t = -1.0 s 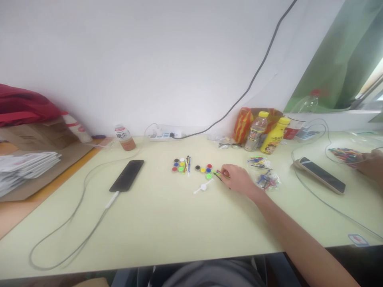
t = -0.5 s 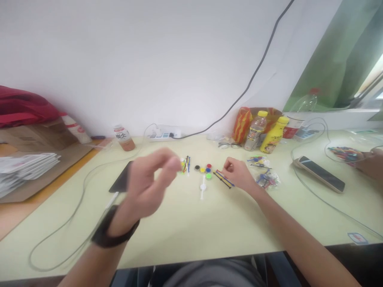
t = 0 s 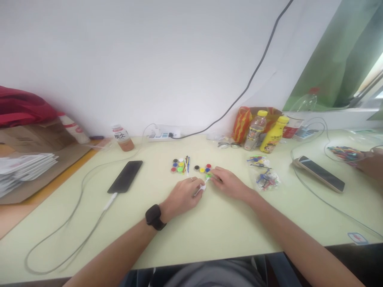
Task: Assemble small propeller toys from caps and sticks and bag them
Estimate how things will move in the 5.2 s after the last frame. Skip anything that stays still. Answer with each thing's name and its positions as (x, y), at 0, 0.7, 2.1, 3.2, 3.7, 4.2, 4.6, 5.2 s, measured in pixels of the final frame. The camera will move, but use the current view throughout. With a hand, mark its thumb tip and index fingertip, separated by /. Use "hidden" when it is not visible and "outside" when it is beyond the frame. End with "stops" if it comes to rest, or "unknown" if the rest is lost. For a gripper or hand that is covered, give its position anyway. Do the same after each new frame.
white propeller toy: (203, 187) (210, 183) (217, 171) stops
green cap: (208, 176) (220, 168) (213, 186) (203, 188) stops
green stick: hidden hidden hidden (210, 173) (208, 179) (204, 182) (201, 186) (200, 186)
left hand: (202, 190)/(204, 189) (205, 194)/(207, 181) (208, 195)/(206, 182) (206, 192)/(207, 189) (206, 194)/(206, 183) (205, 192)/(202, 179) (206, 190)/(205, 189) (207, 190)/(207, 190)
right hand: (213, 179)/(212, 180) (214, 169)/(213, 172) (204, 186)/(206, 187) (215, 177)/(215, 179) (214, 182)/(212, 178) (210, 187)/(209, 185) (207, 187)/(208, 188) (207, 186)/(209, 189)

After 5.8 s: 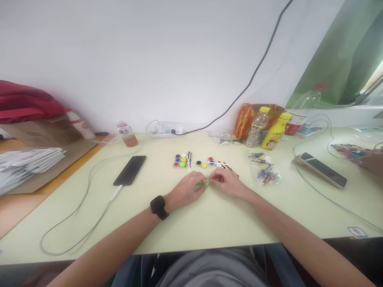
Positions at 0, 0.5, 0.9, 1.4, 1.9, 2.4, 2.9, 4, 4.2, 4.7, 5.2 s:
white propeller toy: (219, 164) (219, 164) (219, 164) (219, 164) (219, 164) (222, 162) (232, 159) stops
green cap: (206, 183) (206, 182) (206, 182) (206, 182) (206, 182) (206, 182) (206, 182) (206, 182) (206, 182) (206, 182) (221, 171)
green stick: (203, 183) (206, 181) (206, 181) (206, 181) (206, 181) (206, 181) (206, 181) (206, 181) (206, 181) (206, 181) (220, 171)
black stick: hidden hidden (227, 170) (227, 170) (222, 165) (225, 169) (225, 169) (218, 159) (207, 166) (193, 165) (191, 156)
left hand: (207, 186)/(208, 187) (202, 173)/(204, 169) (198, 169)/(199, 169) (195, 167)/(196, 170) (196, 168)/(197, 170) (196, 168)/(197, 171) (196, 169)/(197, 171) (199, 170)/(200, 170) (203, 174)/(205, 173) (193, 165)/(192, 169) (189, 160)/(189, 164)
right hand: (210, 181)/(211, 183) (213, 171)/(214, 175) (224, 159)/(227, 169) (230, 165)/(230, 163) (226, 169)/(225, 170) (230, 163)/(229, 165) (240, 159)/(239, 159) (224, 163)/(223, 164) (212, 172)/(211, 171) (211, 178)/(205, 179) (218, 173)/(214, 173)

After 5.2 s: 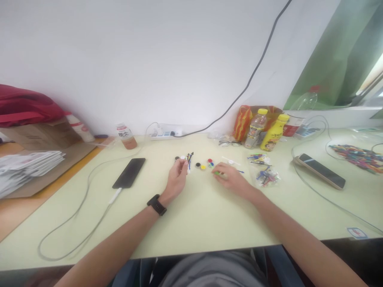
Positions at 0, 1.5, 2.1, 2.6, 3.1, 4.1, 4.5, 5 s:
green cap: (220, 173) (238, 163) stops
green stick: (220, 173) (238, 162) stops
black cap: (197, 164) (197, 164) (199, 171) (201, 180) (203, 183) stops
black stick: (190, 158) (195, 162) (196, 162) (200, 176) (200, 179) (203, 183) stops
left hand: (188, 162)/(189, 166) (193, 166)/(193, 167) (193, 167)/(194, 167) (201, 177)/(203, 178) (203, 182)/(207, 183) (206, 187)/(209, 185) (207, 190)/(206, 188) (206, 190)/(206, 189)
right hand: (217, 175)/(213, 175) (207, 180)/(202, 169) (204, 186)/(198, 176) (206, 175)/(208, 179) (207, 181)/(207, 181) (211, 184)/(210, 181) stops

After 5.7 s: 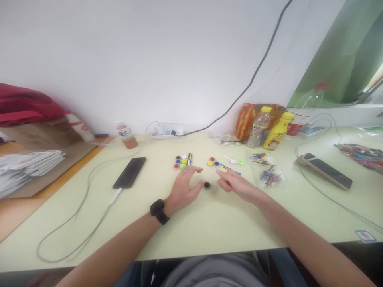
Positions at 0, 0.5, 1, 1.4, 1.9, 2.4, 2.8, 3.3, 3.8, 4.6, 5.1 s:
black cap: (207, 184) (207, 184) (207, 184) (207, 184) (207, 184) (207, 184) (207, 184) (207, 184) (207, 184) (207, 184) (217, 173)
black stick: (207, 183) (207, 183) (207, 183) (207, 183) (207, 183) (207, 183) (207, 183) (207, 183) (207, 183) (207, 183) (218, 172)
yellow cap: (210, 163) (210, 163) (210, 163) (210, 163) (210, 163) (210, 163) (210, 163) (214, 166) (225, 177) (206, 194) (204, 190)
yellow stick: (232, 174) (232, 174) (229, 170) (227, 167) (224, 163) (219, 164) (217, 163) (220, 164) (229, 172) (213, 189) (220, 172)
left hand: (202, 181)/(204, 172) (198, 173)/(200, 169) (197, 172)/(199, 169) (198, 173)/(200, 169) (198, 173)/(200, 170) (198, 173)/(200, 170) (199, 174)/(200, 171) (199, 174)/(201, 171) (201, 177)/(202, 178) stops
right hand: (217, 169)/(229, 187) (232, 165)/(234, 169) (232, 173)/(230, 174) (231, 166)/(230, 164) (228, 164)/(226, 160) (227, 164)/(224, 165) (224, 163)/(219, 163) (227, 166)/(222, 166) (237, 167)/(238, 173) (221, 184)/(216, 188) (227, 173)/(222, 174)

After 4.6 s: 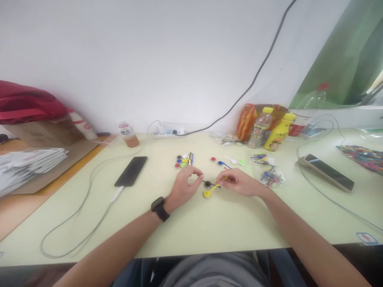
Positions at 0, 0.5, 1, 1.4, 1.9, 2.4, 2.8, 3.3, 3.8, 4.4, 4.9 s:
black cap: (208, 183) (218, 173) (222, 167) stops
black stick: (208, 183) (218, 172) (222, 166) stops
yellow cap: (206, 194) (205, 190) (207, 184) stops
yellow stick: (213, 188) (221, 172) (219, 167) (205, 180) (206, 181) (204, 182) (206, 183) stops
red stick: (232, 172) (232, 172) (232, 172) (232, 172) (232, 172) (232, 172) (232, 172) (232, 172) (234, 174) (236, 175) (240, 178)
left hand: (201, 176)/(202, 178) (202, 176)/(202, 178) (205, 189)/(209, 178) (208, 187)/(202, 171) (209, 185)/(210, 182) (209, 185)/(209, 184) (208, 187)/(209, 187) (209, 187)/(209, 185) (198, 170)/(199, 170) (197, 170)/(196, 174) (197, 169)/(196, 173)
right hand: (221, 184)/(217, 187) (228, 172)/(222, 174) (228, 167)/(223, 167) (214, 183)/(213, 181) (212, 184)/(211, 182) (214, 183)/(212, 184) (215, 183)/(213, 185) (215, 183)/(213, 184) (228, 159)/(238, 177) (236, 173)/(237, 176) (244, 180)/(245, 182)

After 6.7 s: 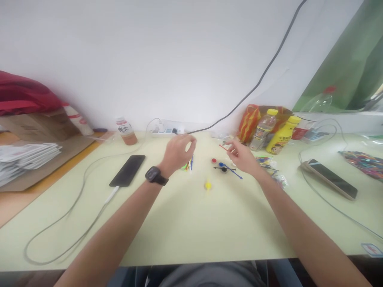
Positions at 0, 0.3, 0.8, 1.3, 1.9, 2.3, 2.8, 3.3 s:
yellow cap: (208, 186) (208, 186) (208, 186) (208, 186) (208, 186) (208, 186) (207, 184) (220, 171)
yellow stick: (208, 185) (208, 185) (208, 185) (208, 185) (208, 185) (208, 185) (206, 185) (219, 171)
red cap: (214, 160) (214, 160) (214, 160) (206, 167) (204, 170) (198, 170) (195, 173) (197, 177)
red stick: (225, 148) (226, 158) (219, 159) (212, 166) (214, 162) (214, 170) (213, 185) (221, 174)
left hand: (195, 143)/(197, 143) (187, 158)/(187, 160) (189, 162)/(190, 164) (195, 167)/(200, 165) (194, 172)/(208, 170) (196, 172)/(201, 174) (196, 174)/(198, 175) (198, 180)/(199, 179)
right hand: (228, 153)/(225, 149) (227, 159)/(224, 161) (226, 159)/(221, 160) (219, 166)/(213, 167) (220, 166)/(219, 165) (217, 170)/(216, 172) (212, 186)/(207, 186) (224, 174)/(221, 173)

